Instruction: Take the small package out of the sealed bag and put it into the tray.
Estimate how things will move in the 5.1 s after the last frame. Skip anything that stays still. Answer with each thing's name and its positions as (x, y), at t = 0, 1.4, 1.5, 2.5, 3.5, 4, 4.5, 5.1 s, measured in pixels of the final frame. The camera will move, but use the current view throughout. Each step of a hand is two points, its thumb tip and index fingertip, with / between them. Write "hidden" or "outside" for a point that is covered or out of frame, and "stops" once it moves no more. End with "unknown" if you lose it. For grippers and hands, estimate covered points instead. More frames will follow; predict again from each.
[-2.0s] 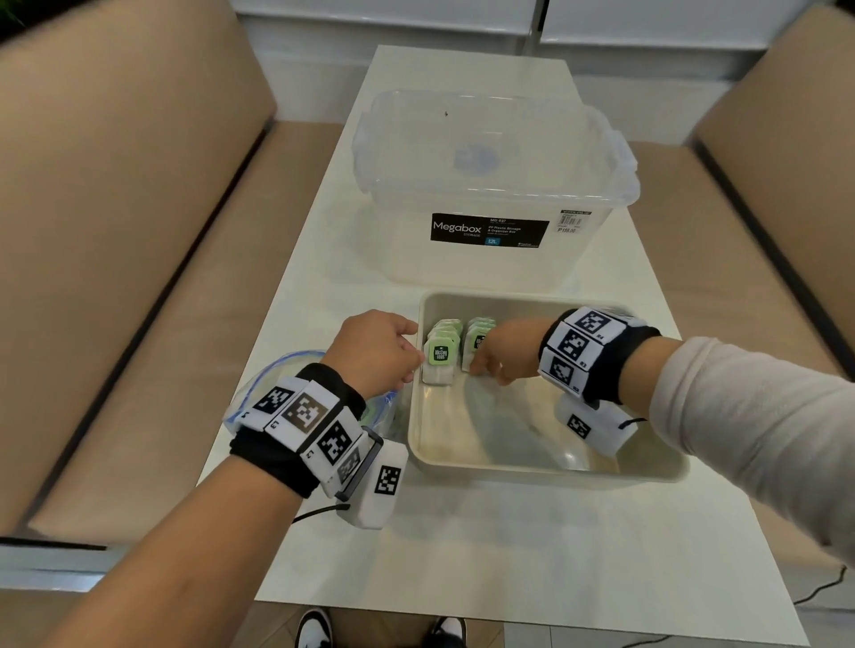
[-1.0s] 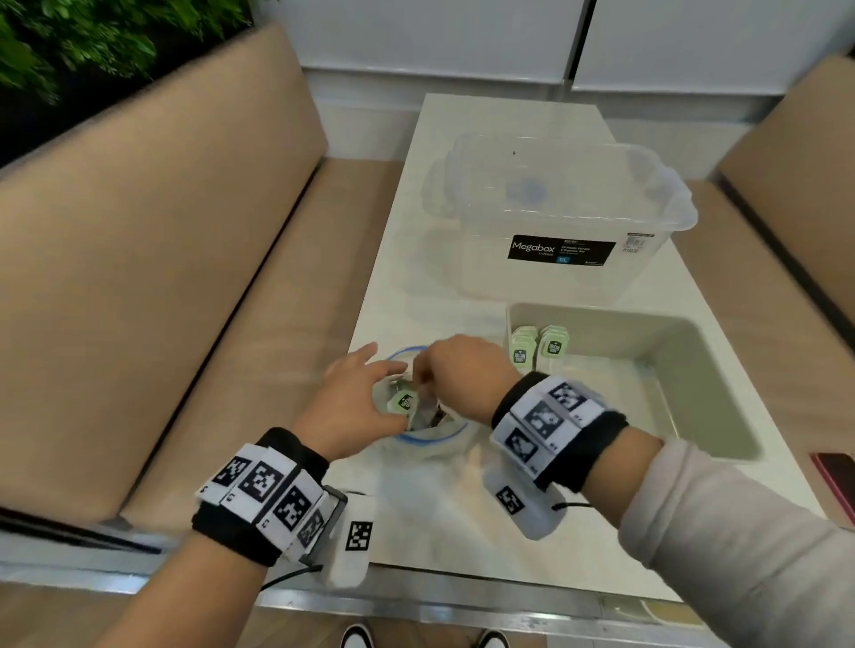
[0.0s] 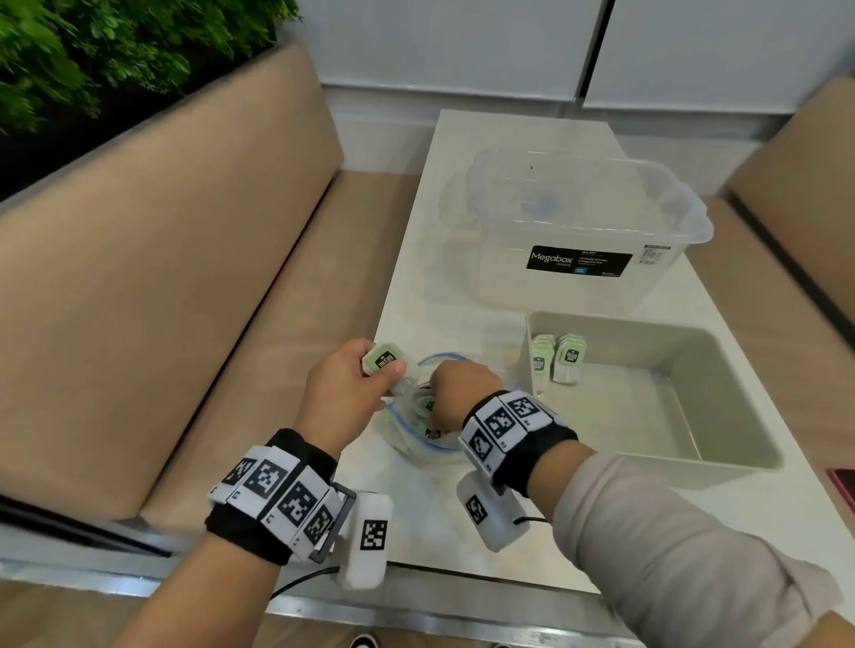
green-tagged tea bag: hidden (525, 318) (526, 333) (616, 313) (576, 363) (569, 358) (582, 359) (582, 359)
green-tagged tea bag: (385, 362) (497, 340) (503, 340) (549, 313) (543, 328) (540, 331) (594, 321) (606, 353)
left hand: (398, 360)/(395, 361) (489, 320)/(510, 321) (496, 316)/(513, 323) (552, 307)/(555, 299) (543, 322)/(546, 310) (538, 320)/(541, 312) (567, 323)/(580, 309) (551, 334)/(561, 321)
right hand: (437, 414)/(447, 409) (516, 297)/(506, 319) (521, 311)/(512, 315) (603, 308)/(611, 302) (576, 354)/(574, 343) (581, 373)/(570, 377) (602, 301)/(611, 301) (619, 338)/(617, 340)

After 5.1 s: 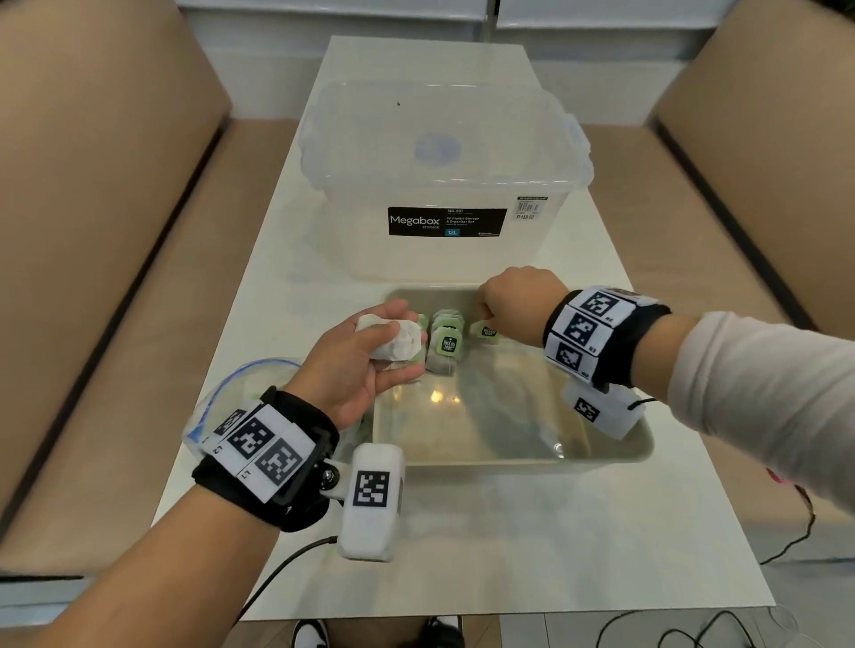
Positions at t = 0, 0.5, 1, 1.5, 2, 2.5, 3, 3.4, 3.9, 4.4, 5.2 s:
green-tagged tea bag: (485, 330) (484, 317) (479, 283) (486, 310) (473, 315) (473, 324) (474, 325) (476, 325) (476, 325) hidden hidden
green-tagged tea bag: (393, 338) (396, 341) (435, 332) (404, 344) (400, 340) (399, 336) (401, 318) (443, 277) (458, 286) (476, 333) (475, 331)
green-tagged tea bag: hidden hidden hidden hidden hidden hidden hidden (399, 334) (409, 340) (396, 352) (401, 345)
left hand: (396, 324)/(409, 306) (402, 326)/(417, 310) (442, 323)/(467, 296) (411, 336)/(428, 311) (406, 334)/(422, 309) (405, 327)/(421, 304) (393, 283)/(424, 289) (407, 291)/(441, 297) (436, 321)/(435, 306) (418, 331)/(422, 318) (404, 341)/(414, 329)
right hand: (494, 312)/(495, 314) (502, 297)/(496, 301) (493, 271)/(496, 266) (497, 292)/(496, 291) (484, 291)/(483, 272) (482, 300)/(486, 276) (431, 326)/(412, 309) (445, 247)/(434, 248) (474, 271)/(462, 267) (492, 310)/(478, 319) (461, 288)/(471, 289)

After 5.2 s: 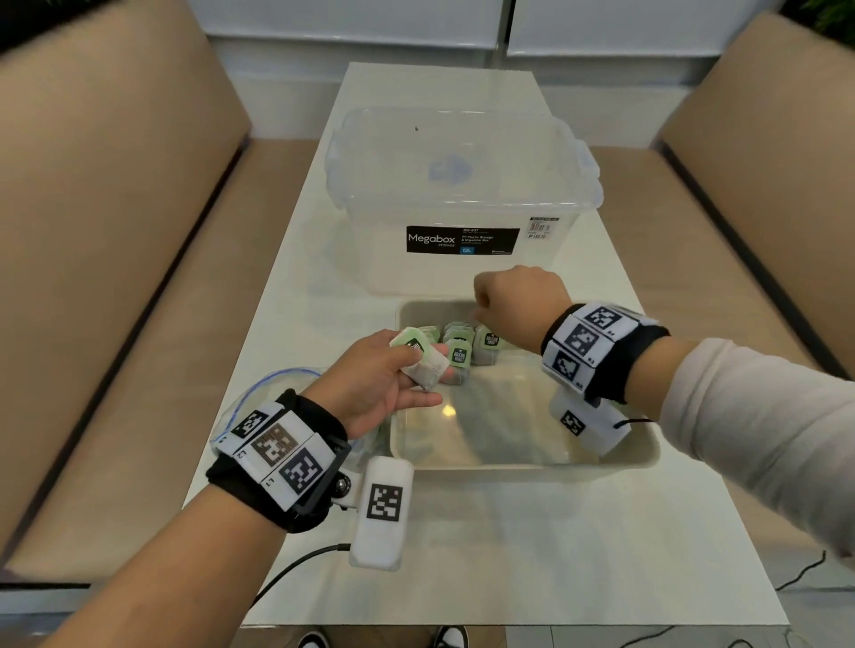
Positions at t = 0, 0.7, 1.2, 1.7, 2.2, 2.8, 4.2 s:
green-tagged tea bag: (419, 357) (464, 320) (490, 347) (486, 352) hidden hidden (471, 365)
left hand: (422, 353)/(432, 342) (468, 319)/(470, 320) (420, 354)/(430, 330) (413, 349)/(423, 326) (266, 388)/(288, 391) (304, 437)/(299, 380) (389, 344)/(394, 329)
right hand: (476, 304)/(485, 304) (475, 305)/(477, 296) (504, 336)/(496, 341) (493, 321)/(495, 325) (353, 334)/(343, 339) (299, 393)/(290, 393) (403, 324)/(405, 323)

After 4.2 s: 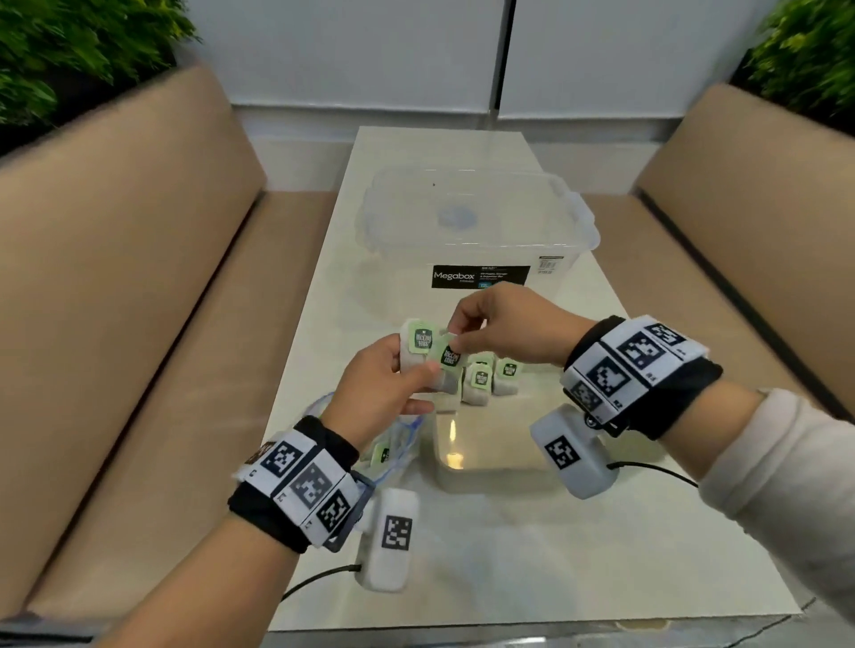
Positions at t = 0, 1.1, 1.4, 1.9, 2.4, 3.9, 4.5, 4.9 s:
green-tagged tea bag: (449, 362) (507, 380) stops
green-tagged tea bag: (418, 343) (447, 354) (457, 351) (522, 334) (540, 339) hidden (533, 360) (533, 360)
left hand: (436, 360)/(437, 348) (448, 350)/(457, 360) (454, 348)/(465, 353) (509, 349)/(513, 333) (429, 374)/(442, 338) (325, 437)/(337, 417) (325, 477)/(319, 405) (339, 441)/(325, 380)
right hand: (448, 343)/(448, 342) (512, 356)/(512, 360) (495, 339)/(501, 342) (530, 328)/(530, 316) (544, 324)/(547, 318) (412, 352)/(403, 356) (356, 442)/(360, 440) (334, 413)/(337, 406)

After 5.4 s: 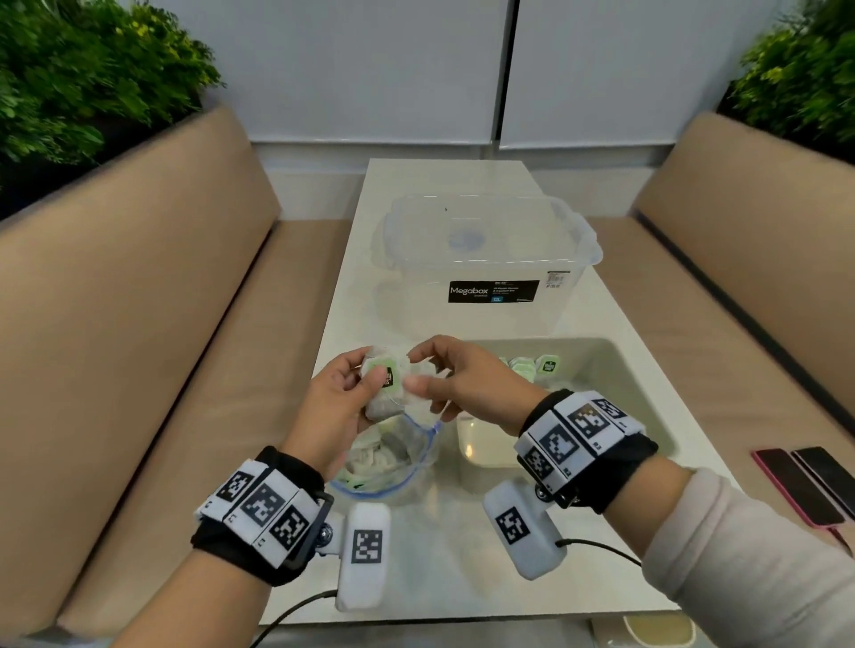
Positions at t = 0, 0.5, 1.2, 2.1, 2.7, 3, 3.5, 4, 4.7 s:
green-tagged tea bag: (422, 394) (501, 357) (563, 367) (548, 375) hidden hidden hidden hidden hidden
green-tagged tea bag: (383, 383) (444, 376) (479, 376) (479, 377) (500, 359) (514, 355) (544, 354) (548, 378) (549, 379)
green-tagged tea bag: hidden hidden hidden hidden (476, 344) (492, 341) (500, 350) (490, 356) (494, 353)
left hand: (380, 369)/(382, 350) (441, 359)/(440, 344) (479, 363)/(470, 348) (479, 365)/(471, 345) (502, 341)/(494, 335) (512, 333)/(508, 335) (502, 338)/(498, 340) (491, 347)/(494, 344) (491, 357)/(494, 346)
right hand: (402, 374)/(408, 364) (507, 372)/(507, 351) (573, 349)/(562, 354) (554, 349)/(557, 352) (499, 365)/(505, 332) (513, 360)/(512, 324) (544, 354)/(533, 336) (552, 370)/(554, 368) (550, 350)/(546, 353)

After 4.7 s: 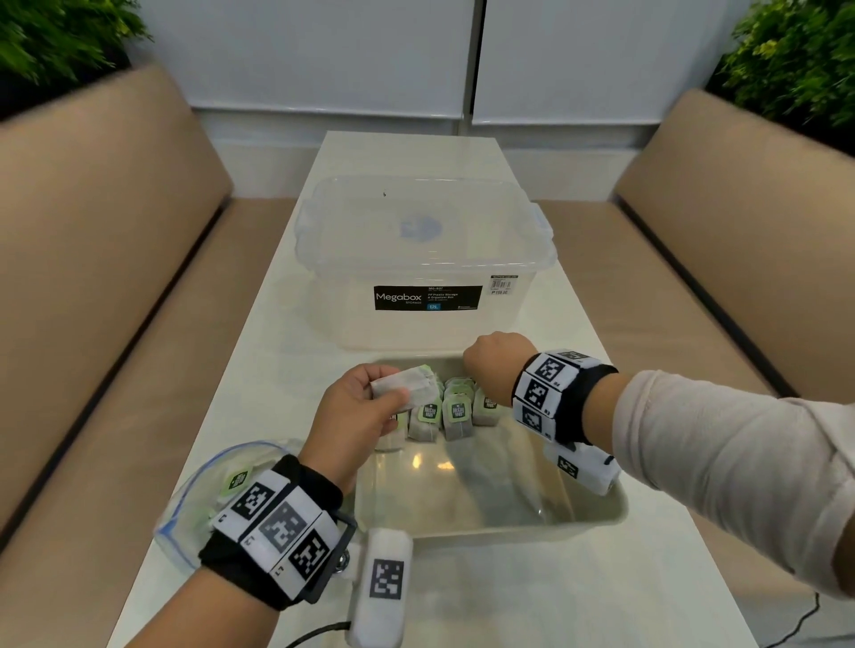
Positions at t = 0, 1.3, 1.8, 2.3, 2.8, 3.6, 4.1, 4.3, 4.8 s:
green-tagged tea bag: (407, 387) (492, 410) stops
bunch of green-tagged tea bags: hidden hidden hidden hidden hidden (235, 496) (224, 509) (232, 484) (213, 416)
left hand: (406, 391)/(407, 379) (384, 433)/(382, 391) (379, 449)/(379, 408) (373, 448)/(384, 419) (225, 450)/(241, 455) (173, 535)/(229, 451) (172, 525)/(227, 446) (189, 500)/(229, 446) (174, 396)/(242, 391)
right hand: (490, 372)/(487, 374) (505, 389)/(496, 393) (496, 395)/(502, 380) (501, 428)/(489, 423) (388, 390)/(390, 386) (241, 535)/(254, 506) (245, 506)/(245, 515) (249, 483)/(255, 493) (216, 406)/(228, 414)

